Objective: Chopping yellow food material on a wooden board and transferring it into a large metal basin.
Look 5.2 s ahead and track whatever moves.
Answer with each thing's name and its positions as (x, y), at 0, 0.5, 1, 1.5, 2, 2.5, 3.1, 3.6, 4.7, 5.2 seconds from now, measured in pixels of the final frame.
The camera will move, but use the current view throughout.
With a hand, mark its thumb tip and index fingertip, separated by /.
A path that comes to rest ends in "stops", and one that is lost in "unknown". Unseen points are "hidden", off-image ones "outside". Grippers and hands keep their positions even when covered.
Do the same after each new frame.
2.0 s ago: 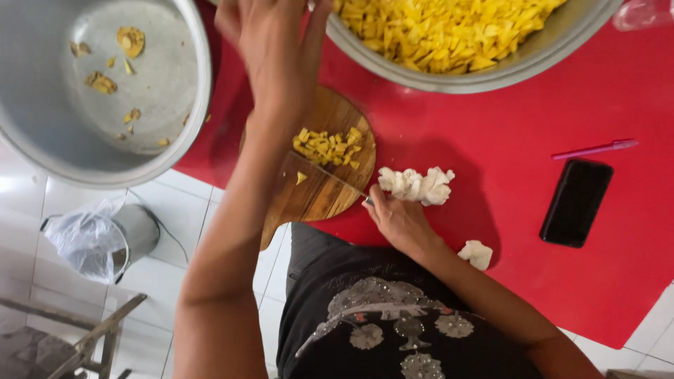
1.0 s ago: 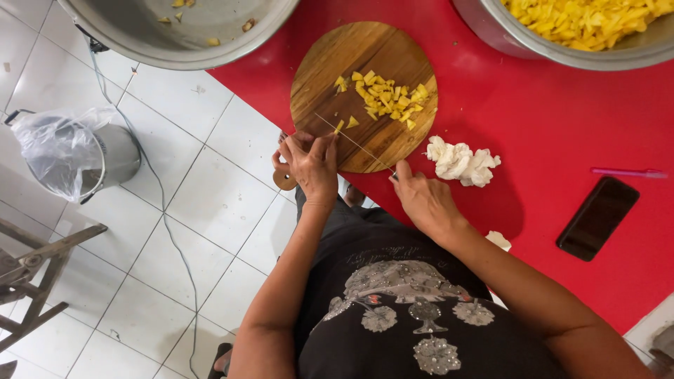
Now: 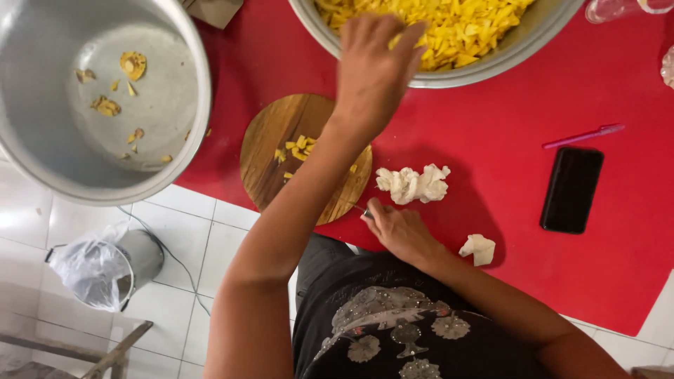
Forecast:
kitchen knife: (356, 206) (364, 204) (350, 204) (335, 187) (309, 198) (296, 193) (307, 200) (305, 197) (357, 201) (338, 191)
small yellow food piece: hidden hidden hidden (287, 175) (288, 191) (288, 189) (288, 192) (284, 189) hidden hidden
left hand: (415, 45)/(416, 27) (507, 14)/(516, 11) unknown
right hand: (364, 220)/(373, 214) (377, 219)/(380, 209) (375, 223)/(377, 211) (370, 213)/(378, 204) (351, 218)/(355, 205) (333, 216)/(342, 209) (346, 223)/(356, 214) (340, 215)/(347, 211) (379, 220)/(386, 214) (361, 216)/(370, 208)

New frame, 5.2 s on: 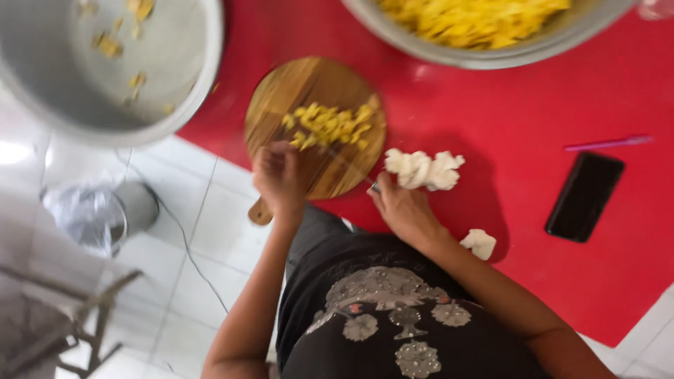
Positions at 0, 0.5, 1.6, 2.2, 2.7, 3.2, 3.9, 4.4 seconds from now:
kitchen knife: (350, 166) (322, 174) (319, 187) (305, 188) outside outside outside outside
round wooden cutting board: (315, 128) (315, 128) (322, 128) (305, 105) outside outside (271, 178) (317, 158)
pile of diced yellow food: (330, 124) (330, 124) (336, 123) (337, 92) outside hidden hidden hidden
left hand: (291, 148)/(289, 149) (302, 167)/(298, 169) (298, 209)/(274, 194) (268, 242)/(233, 239) outside outside (237, 285)/(215, 282) (291, 238)/(266, 241)
right hand: (370, 196)/(380, 188) (354, 206)/(367, 199) (356, 209)/(366, 200) (385, 216)/(393, 184) outside outside outside (593, 15)/outside

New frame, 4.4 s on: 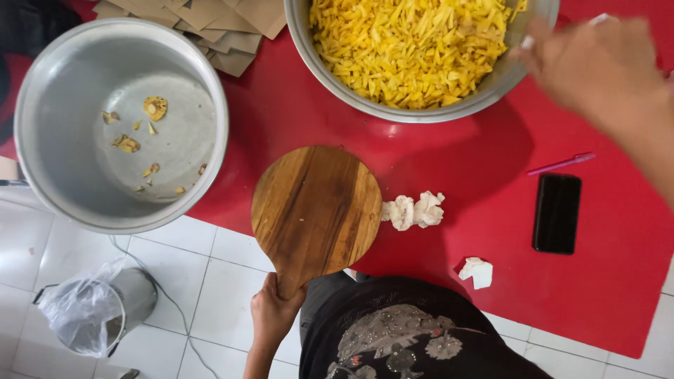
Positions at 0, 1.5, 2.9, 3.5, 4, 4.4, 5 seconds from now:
kitchen knife: (490, 38) (518, 83) (342, 214) (335, 210) (356, 219) (362, 208) (360, 205)
round wooden cutting board: (316, 212) (335, 193) stops
left hand: (303, 289)/(279, 295) outside (323, 209)/(318, 215) (320, 209)/(316, 217) (315, 211)/(309, 217) (343, 78)/(342, 71) (348, 65)/(356, 62)
right hand: (508, 69)/(542, 51) (540, 109)/(570, 105) (372, 243)/(382, 240) (366, 237)/(377, 232) (392, 240)/(398, 235) (397, 237)/(402, 227) (396, 233)/(400, 219)

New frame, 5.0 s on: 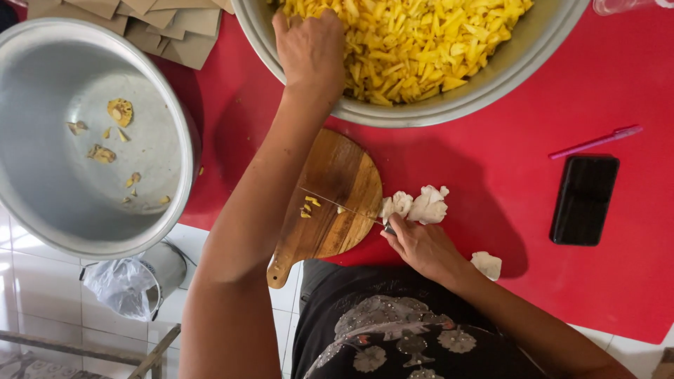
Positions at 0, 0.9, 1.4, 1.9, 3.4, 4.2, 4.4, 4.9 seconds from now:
kitchen knife: (345, 207) (347, 212) (347, 217) (356, 221) (325, 213) (318, 230) (317, 228) (302, 224)
left hand: (317, 45)/(327, 39) (342, 34)/(357, 0) (388, 40)/(399, 36) unknown
right hand: (385, 237)/(390, 221) (379, 236)/(388, 225) (378, 240)/(387, 225) (381, 241)/(386, 231) (361, 242)/(371, 231) (354, 260)/(368, 250) (351, 261)/(366, 253) (336, 257)/(350, 251)

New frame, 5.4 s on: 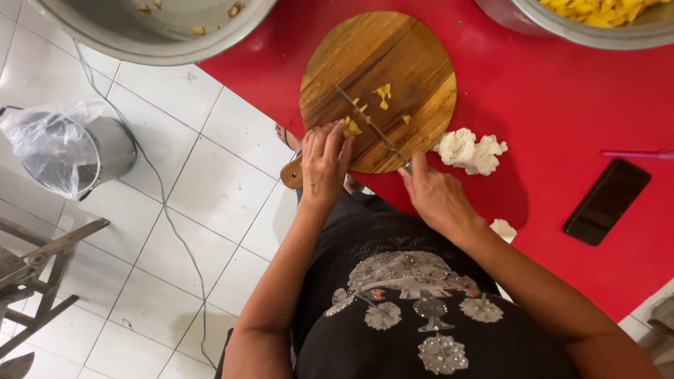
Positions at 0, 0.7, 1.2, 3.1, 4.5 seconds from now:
kitchen knife: (374, 127) (349, 125) (379, 149) (437, 141) (384, 125)
bunch of yellow food strips: (352, 126) (355, 121) (370, 105) stops
left hand: (354, 135)/(344, 124) (349, 132)/(343, 129) (334, 131)/(333, 121) outside (340, 130)/(331, 135)
right hand: (400, 174)/(413, 172) (378, 165)/(387, 164) (407, 192)/(415, 187) (451, 177)/(465, 165) (408, 167)/(418, 161)

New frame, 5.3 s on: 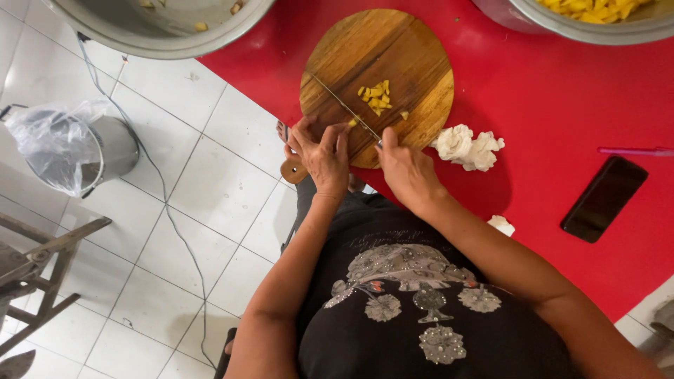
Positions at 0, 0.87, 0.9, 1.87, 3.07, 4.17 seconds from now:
kitchen knife: (345, 107) (375, 122) (372, 128) (377, 135) (361, 127) (354, 129)
left hand: (345, 128)/(341, 128) (347, 119)/(340, 121) (350, 113)/(343, 112) unknown
right hand: (375, 152)/(388, 151) (396, 160)/(404, 154) (397, 165)/(405, 159) (403, 169)/(414, 158) (390, 175)/(401, 171) (385, 165)/(396, 161)

